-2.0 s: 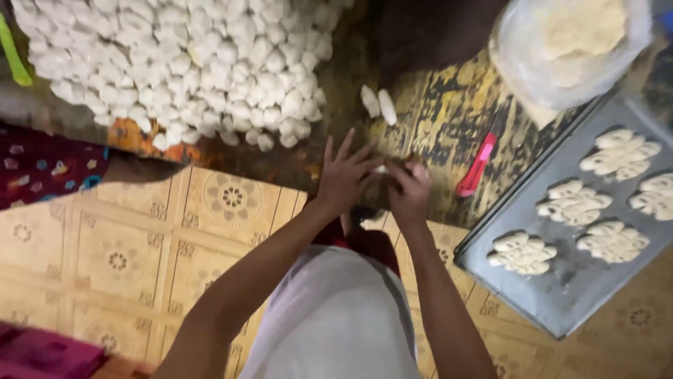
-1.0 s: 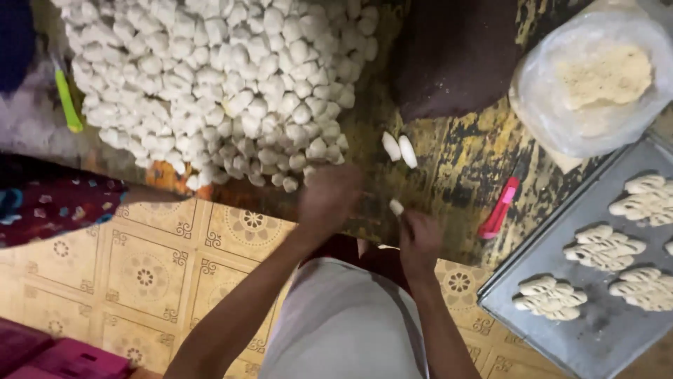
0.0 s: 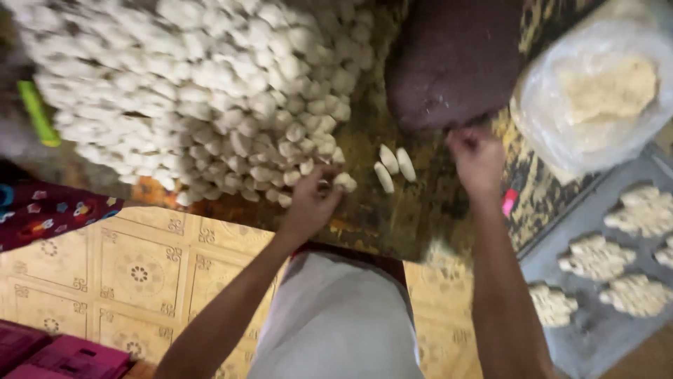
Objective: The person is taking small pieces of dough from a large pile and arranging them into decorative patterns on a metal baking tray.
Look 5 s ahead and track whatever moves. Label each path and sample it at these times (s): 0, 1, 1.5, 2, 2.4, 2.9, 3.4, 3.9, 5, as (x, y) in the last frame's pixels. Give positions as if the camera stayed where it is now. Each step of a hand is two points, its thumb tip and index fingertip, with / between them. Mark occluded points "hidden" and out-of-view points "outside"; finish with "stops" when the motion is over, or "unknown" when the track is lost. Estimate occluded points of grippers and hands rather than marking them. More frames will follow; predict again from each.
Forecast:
small dough piece: (324, 185) (397, 222) (396, 218) (396, 220) (392, 217) (395, 217) (393, 227) (404, 184) (403, 185)
small dough piece: hidden hidden hidden hidden hidden hidden (348, 192) (344, 183) (394, 219)
left hand: (340, 187)/(340, 172) (405, 247)/(409, 224) (398, 237)/(395, 214) (394, 228)/(396, 216) (392, 234)/(396, 214) (397, 231)/(395, 219) (391, 239)/(394, 226) (349, 195)/(350, 181) (395, 224)/(398, 216)
right hand: (450, 135)/(454, 141) (402, 255)/(400, 232) (401, 230)/(404, 224) (394, 232)/(401, 220) (398, 228)/(400, 222) (402, 228)/(401, 216) (406, 240)/(406, 224) (400, 192)/(407, 188) (409, 233)/(409, 224)

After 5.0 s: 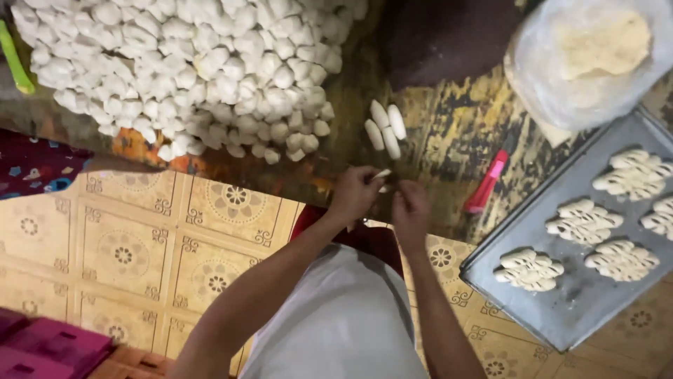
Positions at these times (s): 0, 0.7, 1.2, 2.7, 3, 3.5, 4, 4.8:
small dough piece: (382, 177) (382, 177) (381, 178) (377, 186) (373, 154) stops
small dough piece: hidden hidden hidden hidden hidden (276, 132) (352, 172) (376, 187)
left hand: (382, 181)/(386, 174) (379, 192)/(385, 167) (380, 192)/(386, 171) (374, 200)/(376, 183) (299, 158)/(298, 139) (283, 139)/(277, 134) (360, 177)/(358, 170) (370, 184)/(374, 176)
right hand: (396, 193)/(397, 184) (387, 186)/(388, 177) (387, 190)/(393, 183) (377, 197)/(379, 188) (374, 164)/(378, 158) (429, 86)/(442, 70) (403, 140)/(411, 134) (393, 197)/(388, 185)

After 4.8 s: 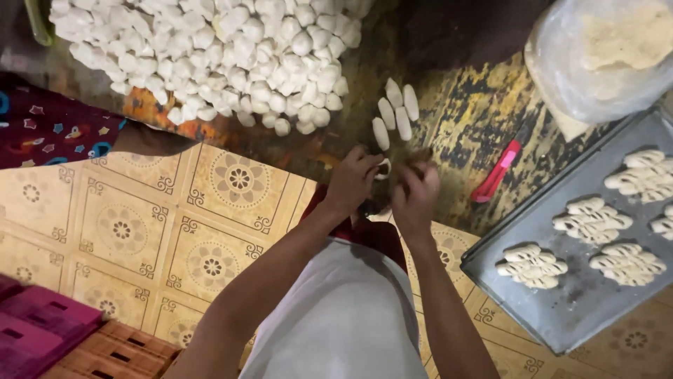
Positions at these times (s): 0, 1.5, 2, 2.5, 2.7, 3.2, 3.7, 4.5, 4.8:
red utility knife: (496, 172) (496, 172) (496, 172) (496, 172) (496, 172) (501, 167) (401, 158) (386, 170) (381, 178)
small dough piece: (383, 168) (377, 181) (377, 185) (398, 139) (395, 137) hidden hidden hidden hidden
left hand: (377, 165)/(382, 157) (378, 188)/(377, 174) (373, 193)/(376, 177) (379, 145)/(383, 134) (386, 150)/(393, 122) (407, 127)/(419, 93) (405, 128)/(418, 106) (401, 123)/(413, 101) (393, 132)/(406, 110)
right hand: (400, 181)/(395, 167) (384, 195)/(390, 188) (379, 198)/(388, 189) (396, 152)/(401, 146) (390, 147)/(400, 138) (499, 165)/(507, 171) (399, 147)/(419, 123) (385, 146)/(400, 116) (375, 161)/(387, 129)

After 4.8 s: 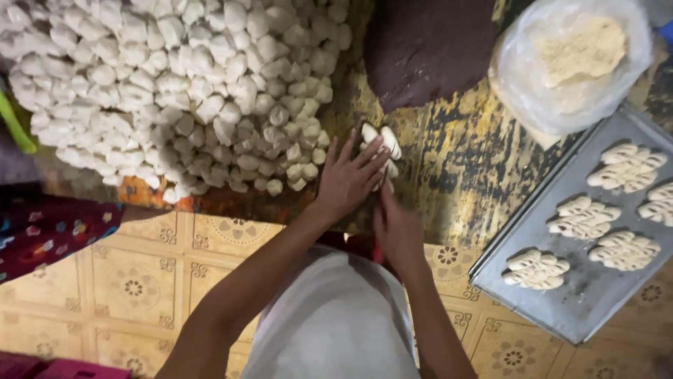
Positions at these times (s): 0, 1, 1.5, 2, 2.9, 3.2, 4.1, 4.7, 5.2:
red utility knife: (381, 226) (376, 211) (374, 204) (371, 204) (362, 219) (400, 233) (465, 194) stops
cluster of dough rolls: (381, 156) (381, 156) (381, 156) (381, 156) (381, 156) (381, 156) (436, 182) (525, 149) (634, 55)
left hand: (382, 174)/(390, 152) (374, 161)/(378, 140) (373, 160)/(377, 139) (370, 158)/(375, 136) (368, 161)/(370, 140) (364, 170)/(370, 143) (433, 209)/(453, 135) (542, 133)/(546, 130) outside
right hand: (371, 209)/(376, 177) (371, 196)/(379, 163) (371, 179)/(380, 143) (366, 176)/(375, 141) (357, 201)/(367, 168) (402, 219)/(405, 204) (415, 216)/(452, 180) (535, 166)/(568, 157) (556, 207)/(572, 200)

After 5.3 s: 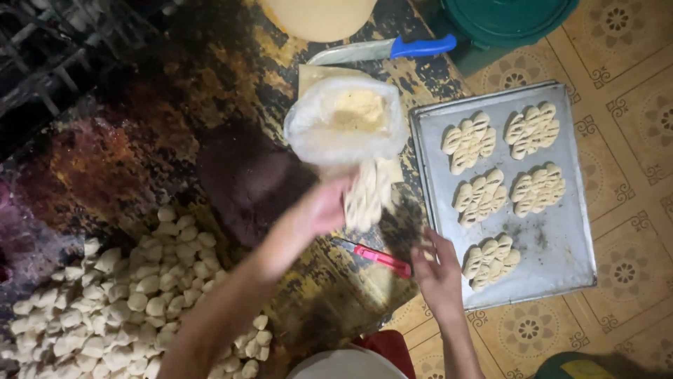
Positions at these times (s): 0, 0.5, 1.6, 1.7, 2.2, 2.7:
cluster of dough rolls: (367, 195) (320, 175) (459, 210) (492, 231) (593, 259) (571, 250)
left hand: (366, 177)/(382, 184) (306, 160)/(320, 143) (461, 193)/(461, 172) (486, 206)/(484, 192) (557, 271)/(557, 243) (465, 290)/(451, 266)
right hand: (417, 250)/(424, 229) (341, 213)/(345, 196) (490, 243)/(501, 215) (519, 256)/(524, 229) (618, 295)/(636, 268) (632, 276)/(631, 256)

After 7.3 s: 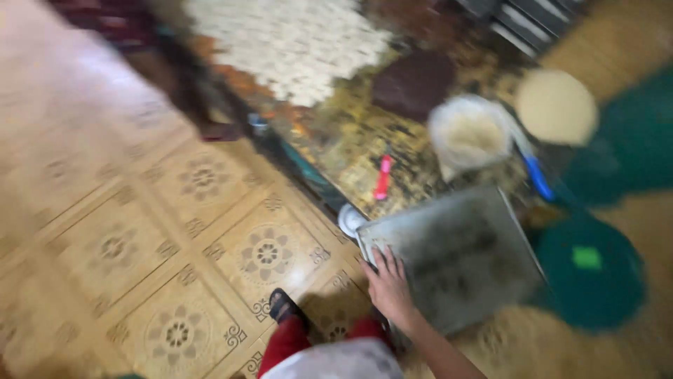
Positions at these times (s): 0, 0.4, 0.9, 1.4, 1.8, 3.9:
red utility knife: (383, 177) (383, 177) (409, 167) (417, 178) stops
empty metal baking tray: (452, 263) (456, 266) (458, 251) stops
left hand: (244, 362)/(246, 360) (220, 211)/(220, 208) (314, 99)/(315, 88) (321, 106)/(317, 106) (325, 111)/(333, 108) unknown
right hand: (375, 283)/(362, 261) (372, 247)/(375, 232) (405, 169)/(420, 155) (388, 105)/(399, 95) (394, 94)/(397, 97) (396, 160)/(389, 158)

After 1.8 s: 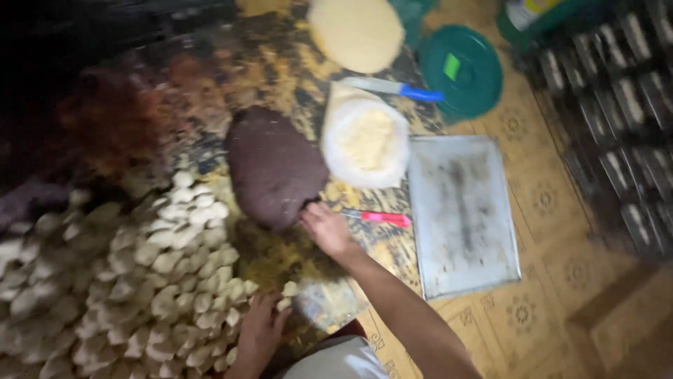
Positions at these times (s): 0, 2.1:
right hand: (298, 219)/(303, 216) (398, 263)/(383, 263)

